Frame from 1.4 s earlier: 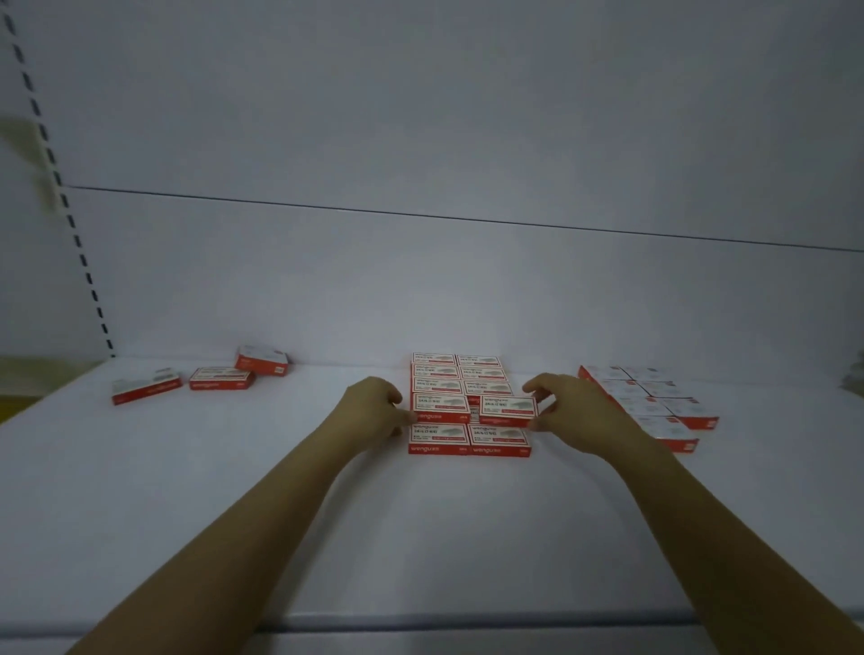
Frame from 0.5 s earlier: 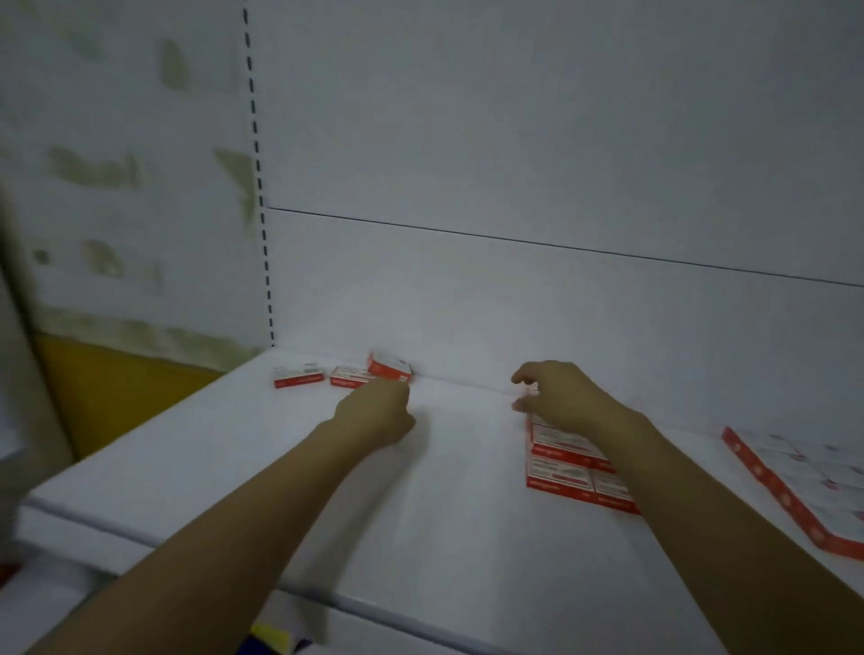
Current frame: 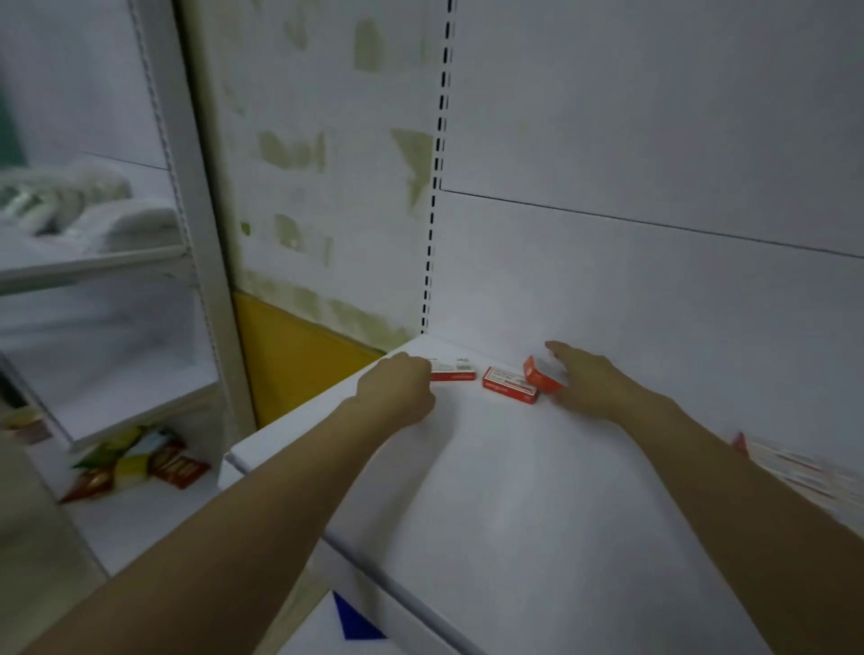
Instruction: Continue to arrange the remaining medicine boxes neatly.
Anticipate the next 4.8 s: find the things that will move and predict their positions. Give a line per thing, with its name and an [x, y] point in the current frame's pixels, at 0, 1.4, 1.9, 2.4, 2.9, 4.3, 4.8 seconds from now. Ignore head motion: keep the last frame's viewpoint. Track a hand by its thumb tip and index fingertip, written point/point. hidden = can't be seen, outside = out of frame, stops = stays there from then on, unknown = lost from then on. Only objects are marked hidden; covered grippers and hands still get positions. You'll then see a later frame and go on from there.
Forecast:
white box with orange-red sides: [544, 374] hidden hidden hidden outside outside outside
left hand: [426, 385]/[425, 373] outside unknown

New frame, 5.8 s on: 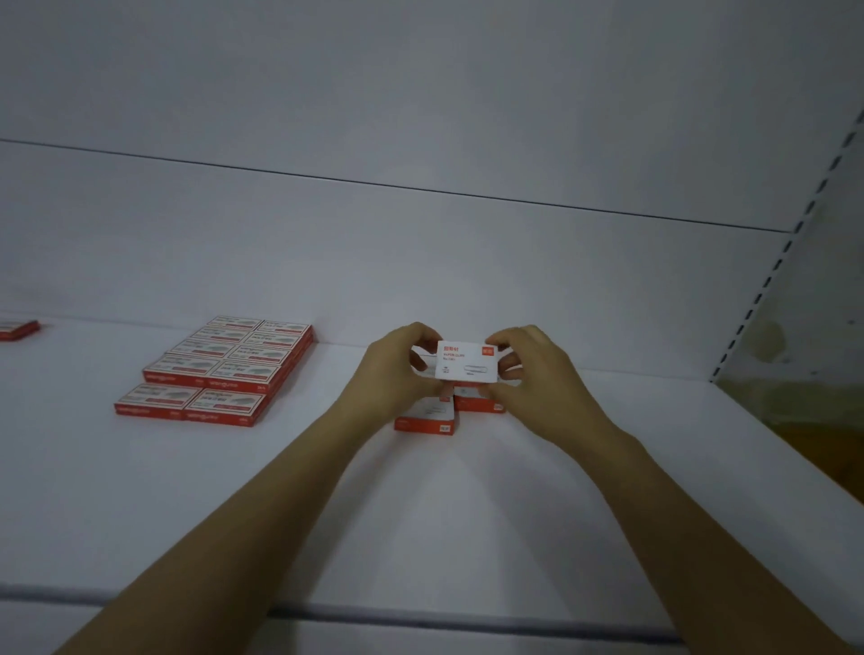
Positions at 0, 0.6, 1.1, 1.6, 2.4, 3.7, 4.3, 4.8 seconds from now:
white box with orange-red sides: [467, 362] [485, 417] [477, 417] hidden hidden [464, 416] stops
red and white box with bordered label: [16, 330] [16, 330] [16, 330] [16, 330] [25, 331] [223, 302] [231, 312] [216, 314]
left hand: [454, 384]/[444, 338] [418, 430]/[402, 406] [407, 412]/[379, 387] [5, 457]/outside outside [161, 298]/[179, 282] [173, 310]/[186, 277] [155, 284]/[166, 324]
right hand: [481, 377]/[483, 339] [490, 429]/[498, 396] [468, 415]/[480, 376] [167, 398]/[184, 367] outside [197, 308]/[204, 273] [210, 316]/[218, 280] [202, 281]/[201, 314]

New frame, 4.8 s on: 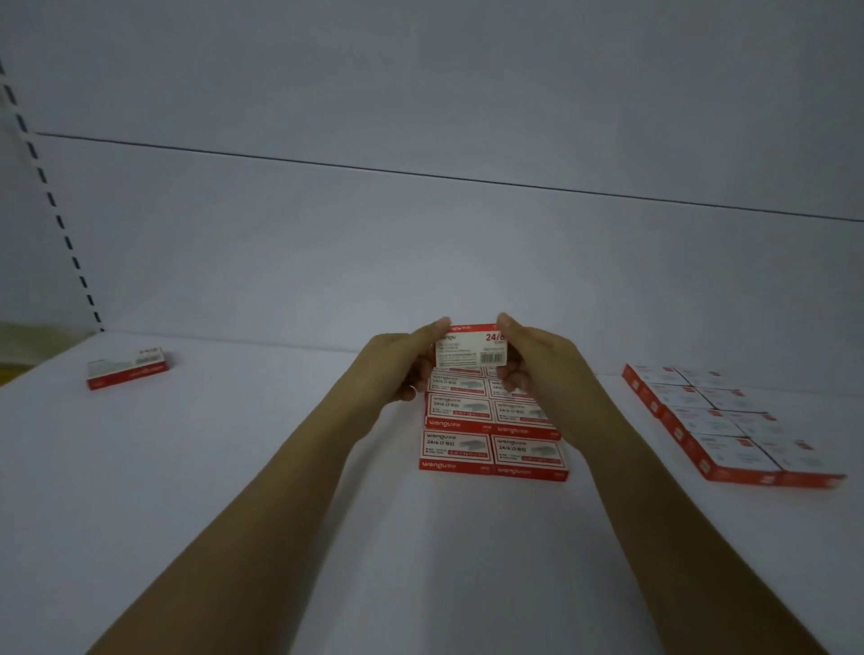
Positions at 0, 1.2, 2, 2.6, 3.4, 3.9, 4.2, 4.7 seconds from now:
red and white box with bordered label: [471, 346] [461, 342] [478, 347] [469, 353] [460, 431] [459, 438] stops
left hand: [446, 320]/[447, 363] [453, 369]/[445, 333] [475, 357]/[461, 331] [453, 366]/[445, 329] [444, 450]/[428, 422] [385, 433]/[370, 386] [219, 403]/[202, 372] outside
right hand: [501, 317]/[481, 351] [471, 352]/[475, 307] [486, 351]/[497, 318] [483, 369]/[484, 327] [478, 461]/[474, 416] [431, 409]/[440, 381] [311, 391]/[319, 359] [160, 384]/[161, 348]

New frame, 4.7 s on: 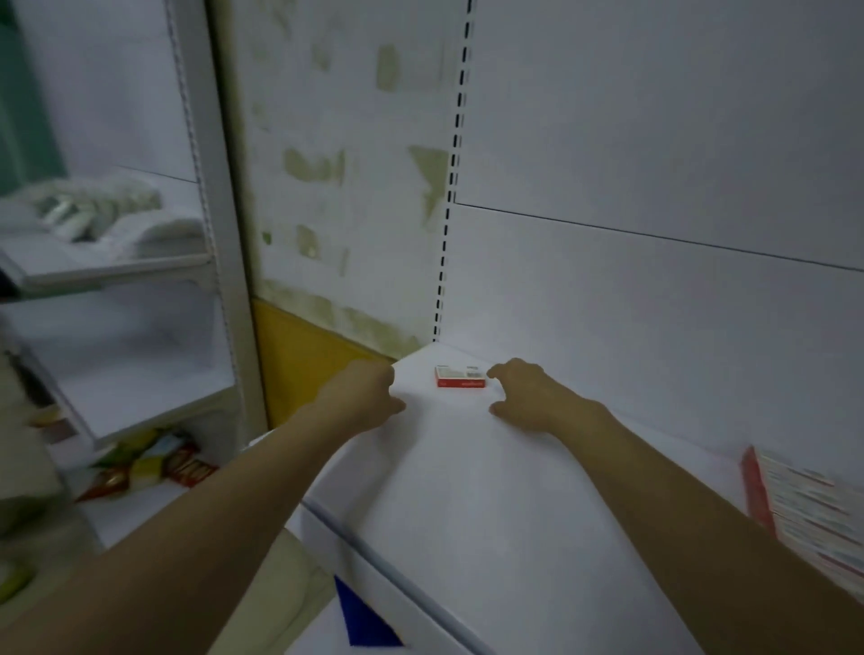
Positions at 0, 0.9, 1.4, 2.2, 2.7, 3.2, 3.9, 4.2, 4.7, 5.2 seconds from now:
red and white box with bordered label: [460, 377] [549, 394] [744, 463] [794, 454] [811, 452] [802, 473] [772, 466] [803, 462] [818, 482] [805, 447]
left hand: [405, 400]/[387, 386] [491, 404]/[485, 364] [692, 454]/[717, 418] [739, 454]/[750, 411] [783, 446]/[765, 411] [772, 434]/[765, 468] [760, 505]/[774, 458] [787, 480]/[780, 425] [838, 517]/[853, 457] [739, 439]/[773, 411]
right hand: [489, 401]/[489, 371] [556, 379]/[551, 399] [766, 443]/[735, 465] [812, 482]/[820, 422] [848, 465]/[824, 450] [844, 451]/[807, 498] [752, 484]/[768, 433] [811, 489]/[825, 445] [773, 492]/[784, 450] [807, 461]/[846, 439]

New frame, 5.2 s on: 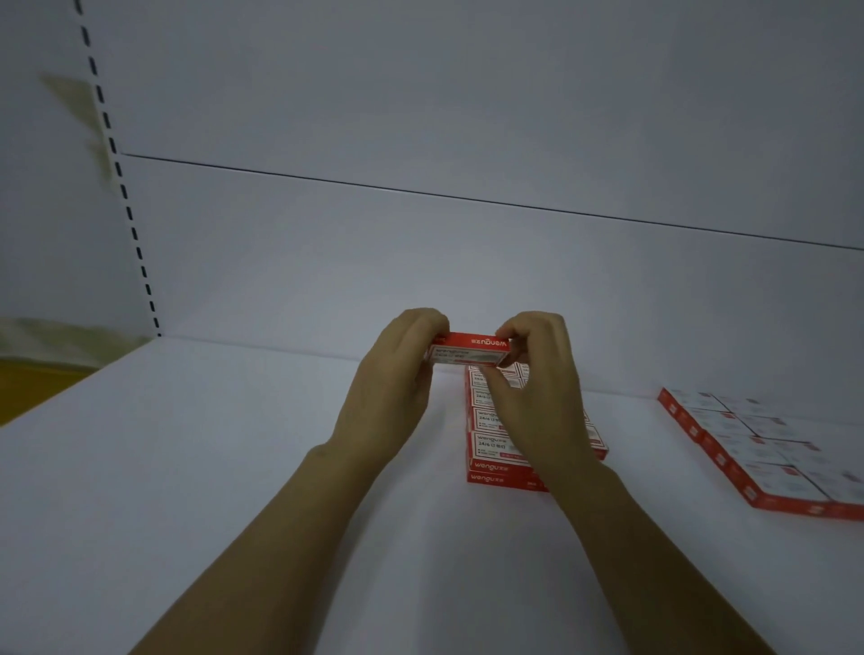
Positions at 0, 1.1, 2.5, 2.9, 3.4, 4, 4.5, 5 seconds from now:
red and white box with bordered label: [470, 348] [473, 374] [600, 461] [577, 460] stops
left hand: [433, 356]/[444, 325] [449, 343]/[457, 376] [497, 466]/[476, 434] [491, 466]/[479, 452] [507, 468]/[477, 450] [464, 377]/[462, 400] [473, 375]/[473, 382] [450, 386]/[460, 390]
right hand: [478, 359]/[495, 334] [486, 355]/[476, 384] [614, 483]/[610, 431] [596, 477]/[593, 452] [574, 463]/[581, 445] [589, 397]/[580, 406] [571, 381]/[567, 398] [598, 398]/[581, 391]

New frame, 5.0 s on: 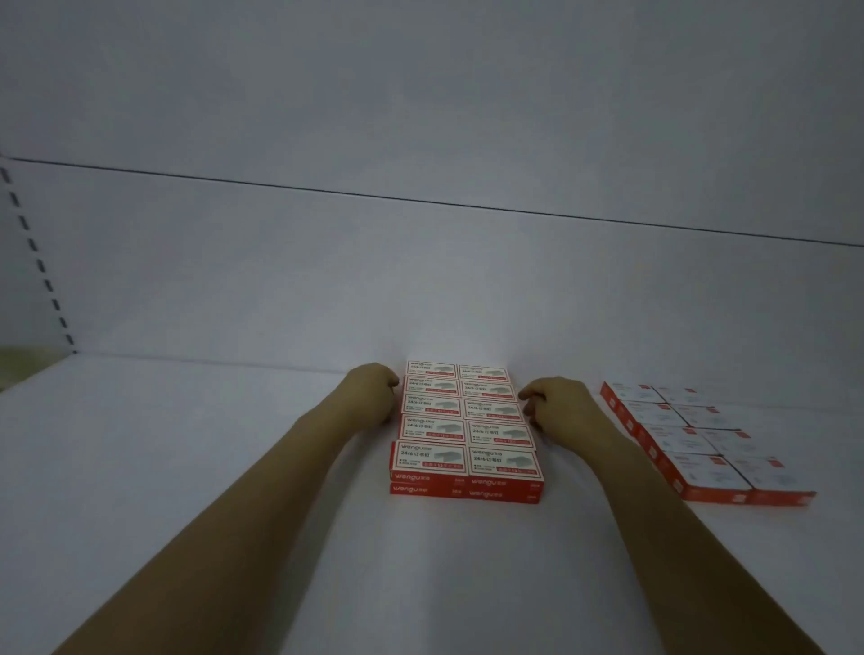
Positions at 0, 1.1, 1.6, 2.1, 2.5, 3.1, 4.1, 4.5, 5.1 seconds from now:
left hand: [385, 392]/[397, 396] [398, 420]/[403, 421] [384, 432]/[384, 444] [400, 440]/[404, 432] [397, 435]/[397, 430] [397, 434]/[398, 434] [561, 387]/[565, 381] [619, 432]/[609, 435] [622, 404]/[614, 408]
right hand: [534, 397]/[521, 390] [519, 426]/[513, 425] [561, 444]/[537, 433] [513, 449]/[523, 456] [530, 449]/[528, 436] [532, 451]/[525, 453] [746, 418]/[708, 403] [773, 425]/[744, 403] [713, 415]/[704, 430]

